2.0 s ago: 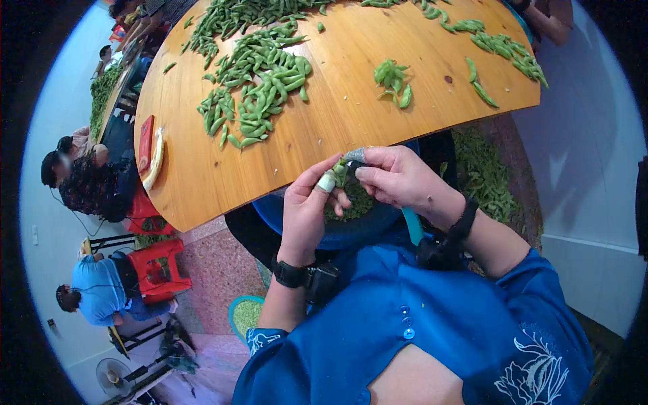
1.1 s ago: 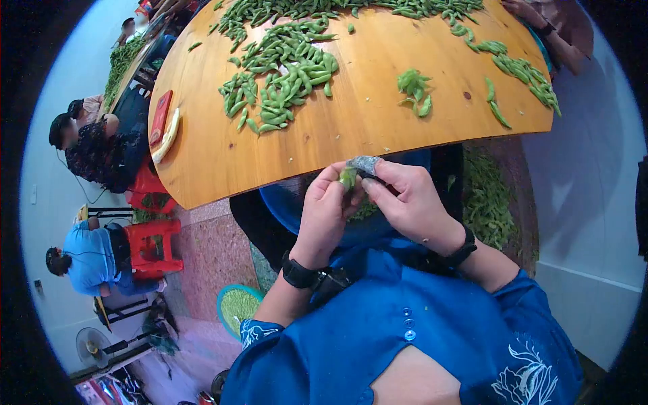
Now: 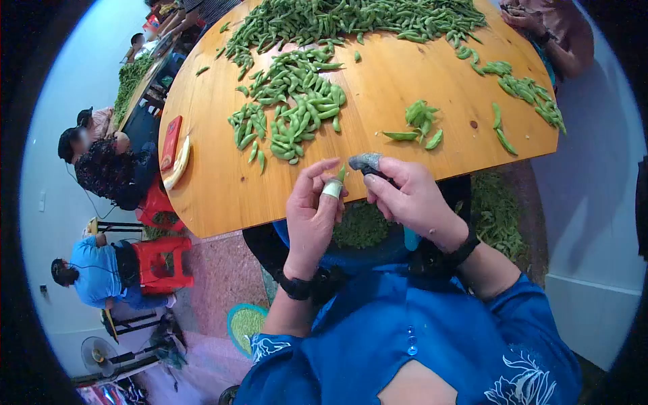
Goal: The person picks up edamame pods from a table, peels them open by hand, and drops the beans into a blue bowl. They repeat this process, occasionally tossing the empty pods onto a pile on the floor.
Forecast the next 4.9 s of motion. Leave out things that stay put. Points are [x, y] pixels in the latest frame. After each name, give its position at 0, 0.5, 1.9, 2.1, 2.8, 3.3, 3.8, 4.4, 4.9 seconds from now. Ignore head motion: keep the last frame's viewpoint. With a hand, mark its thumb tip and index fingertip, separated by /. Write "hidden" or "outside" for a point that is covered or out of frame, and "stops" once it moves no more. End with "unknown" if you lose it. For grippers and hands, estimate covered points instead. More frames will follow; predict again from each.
small knife with teal handle: [409, 231] [415, 250] [413, 263] [417, 262] [446, 217] [453, 206] [413, 236] [418, 254] [423, 257]
green edamame pod: [341, 174] [344, 191] [356, 215] [358, 214] [408, 141] [421, 134] stops
green edamame pod: hidden hidden hidden hidden [282, 158] [281, 154] [348, 183] [362, 205] [364, 213]
left hand: [338, 184]/[339, 166] [341, 197]/[343, 182] [354, 224]/[357, 197] [356, 225]/[363, 200] [350, 229]/[360, 217] [275, 162]/[276, 153] [347, 203]/[344, 167] [360, 218]/[362, 187] [357, 215]/[367, 195]
right hand: [369, 183]/[355, 168] [373, 202]/[363, 196] [370, 222]/[361, 226] [374, 222]/[365, 227] [421, 161]/[412, 153] [427, 152]/[419, 148] [368, 192]/[364, 203] [376, 213]/[375, 223] [383, 216]/[381, 227]

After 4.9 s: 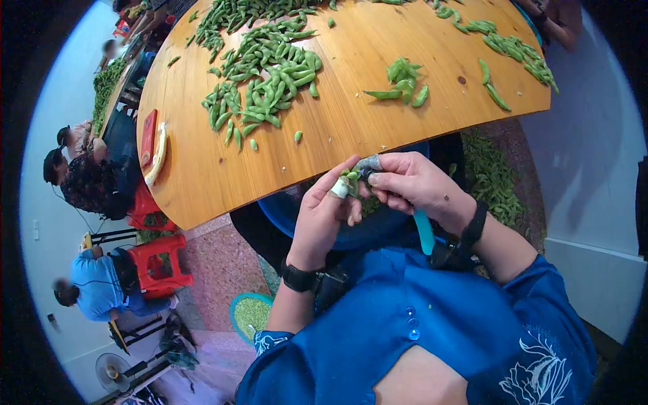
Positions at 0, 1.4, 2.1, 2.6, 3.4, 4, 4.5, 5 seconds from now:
small knife with teal handle: [422, 222] [456, 151] [456, 152] [456, 152] [360, 150] [415, 219] [416, 227] [419, 229]
green edamame pod: [351, 179] [419, 100] stops
green edamame pod: hidden hidden hidden [247, 126] [333, 146] [340, 163] [353, 175] [351, 182]
left hand: [344, 182]/[354, 159] [256, 145]/[252, 135] [334, 161]/[337, 153] [297, 154]/[295, 144] [334, 153]/[333, 131] [337, 180]/[338, 142] [345, 186]/[344, 151] [351, 190]/[356, 167]
right hand: [373, 179]/[372, 192] [432, 94]/[423, 91] [431, 94]/[424, 91] [432, 94]/[424, 92] [357, 154]/[350, 147] [358, 175]/[367, 189] [366, 181]/[367, 193] [370, 187]/[362, 195]

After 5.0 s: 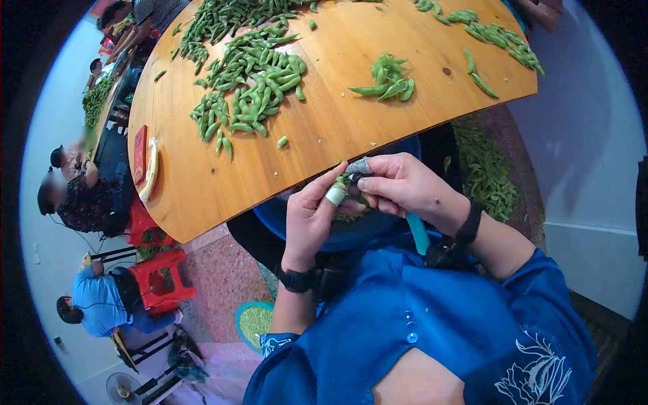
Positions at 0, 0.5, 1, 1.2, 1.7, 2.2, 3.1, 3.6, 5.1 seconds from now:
small knife with teal handle: [415, 223] [360, 174] [440, 147] [443, 148] [412, 198] [412, 221] hidden hidden [438, 142]
green edamame pod: [343, 181] [338, 180] [386, 90] [389, 91] [389, 91] [389, 91] [389, 91] [389, 91] hidden
green edamame pod: hidden hidden [259, 125] [263, 126] [331, 140] [345, 169] [338, 186] [342, 188] [393, 92]
left hand: [344, 189]/[347, 166] [332, 189]/[341, 172] [251, 137]/[253, 119] [253, 134]/[256, 118] [328, 159]/[327, 127] [345, 182]/[341, 153] [332, 184]/[348, 178] [339, 191]/[349, 179] [237, 154]/[241, 140]
right hand: [362, 185]/[355, 194] [361, 181]/[349, 169] [408, 92]/[400, 92] [410, 94]/[399, 93] [355, 154]/[356, 169] [359, 175]/[357, 187] [363, 193]/[355, 191] [356, 188]/[346, 184] [404, 88]/[395, 85]

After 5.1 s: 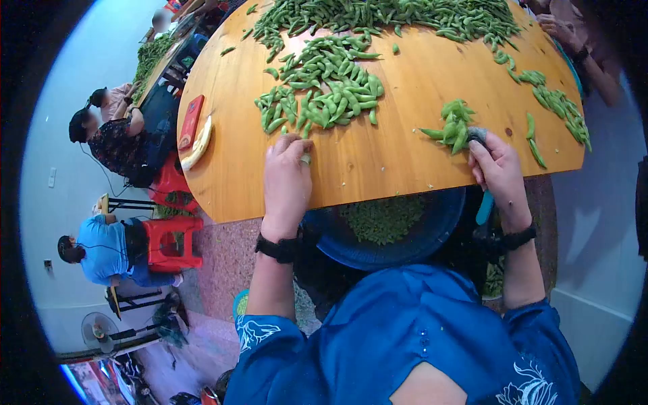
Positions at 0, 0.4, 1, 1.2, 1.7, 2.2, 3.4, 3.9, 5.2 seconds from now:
small knife with teal handle: [487, 200] [478, 223] [456, 256] [453, 258] [446, 266] [453, 267] [429, 215] [496, 213] [440, 258]
green edamame pod: [460, 142] [452, 141] [439, 140] [439, 140] [439, 140] [439, 140] [439, 140] [439, 140] hidden
green edamame pod: [304, 148] [337, 164] [398, 196] [398, 201] [397, 205] [406, 207] [408, 211] [470, 150] [455, 169]
small green edamame pod: [297, 165] [297, 165] [297, 165] [297, 165] [297, 165] [297, 165] [297, 165] [297, 165] [389, 187]
left hand: [300, 157]/[308, 145] [324, 163]/[333, 141] [393, 208]/[404, 178] [397, 212]/[407, 183] [397, 213]/[400, 190] [379, 200]/[382, 199] [402, 222]/[408, 223] [278, 179]/[277, 163] [377, 206]/[386, 168]
right hand: [472, 142]/[464, 137] [454, 162]/[445, 149] [416, 209]/[412, 221] [417, 211]/[411, 221] [414, 218]/[407, 223] [436, 212]/[424, 197] [417, 224]/[417, 215] [483, 157]/[475, 140] [401, 207]/[400, 218]

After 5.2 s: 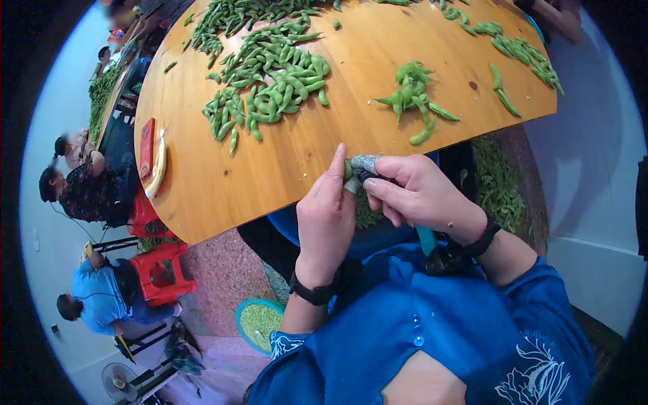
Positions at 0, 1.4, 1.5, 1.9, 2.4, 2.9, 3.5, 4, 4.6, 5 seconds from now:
small knife with teal handle: [424, 234] [459, 173] [475, 152] [477, 164] [445, 197] [435, 222] [430, 220] [421, 229] [427, 238] [475, 175]
small green edamame pod: [348, 169] [413, 103] hidden hidden hidden hidden hidden hidden hidden hidden
green edamame pod: hidden hidden hidden [301, 80] [361, 130] [368, 156] [357, 164] [352, 161] [355, 180] [434, 80]
left hand: [344, 191]/[343, 148] [362, 211]/[366, 199] [345, 194]/[347, 184] [304, 86]/[291, 91] [366, 150]/[355, 121] [369, 172]/[363, 151] [346, 169]/[356, 151] [345, 166]/[357, 148] [350, 181]/[366, 179] [363, 209]/[363, 199]
right hand: [369, 187]/[371, 200] [428, 113]/[413, 106] [448, 91]/[436, 85] [445, 102]/[434, 93] [392, 142]/[384, 154] [385, 170]/[372, 170] [382, 166]/[373, 177] [372, 174]/[356, 172] [380, 181]/[366, 185] [442, 105]/[436, 102]

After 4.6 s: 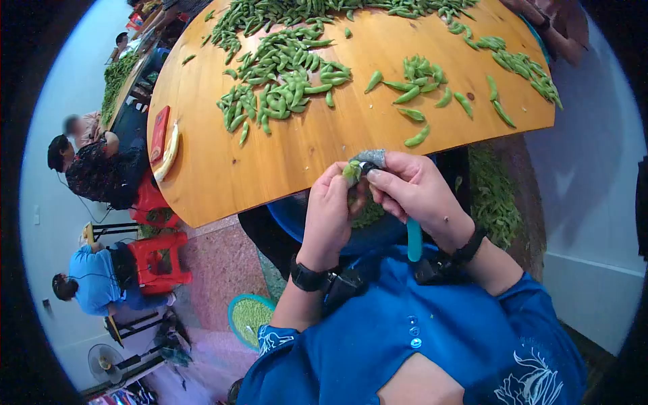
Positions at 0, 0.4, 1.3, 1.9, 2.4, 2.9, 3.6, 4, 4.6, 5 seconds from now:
small knife with teal handle: [414, 229] [466, 177] [386, 146] [422, 224] [425, 231] [433, 231] [474, 178] [452, 181] [429, 212] [416, 221]
green edamame pod: [351, 172] [432, 88] [441, 90] [441, 90] [441, 90] [441, 90] hidden hidden hidden hidden
green edamame pod: [330, 98] [330, 98] [357, 138] [356, 165] [365, 170] [365, 174] [427, 98] [432, 103] stops
green edamame pod: [318, 89] [318, 89] [318, 89] [318, 89] [318, 89] [318, 89] [318, 89] [337, 96] [366, 143] [362, 151]
left hand: [347, 174]/[362, 174] [358, 202]/[359, 194] [362, 142]/[358, 129] [354, 177]/[356, 144] [361, 178]/[363, 148] [367, 186]/[374, 171] [332, 136]/[336, 123] [332, 107]/[328, 99] [368, 160]/[363, 136] [362, 169]/[359, 152]
right hand: [373, 173]/[361, 177] [437, 111]/[433, 109] [376, 150]/[371, 147] [370, 172]/[374, 185] [378, 177]/[372, 184] [387, 183]/[377, 187] [445, 111]/[436, 101] [418, 122]/[403, 113] [384, 158]/[384, 172] [376, 165]/[365, 164]

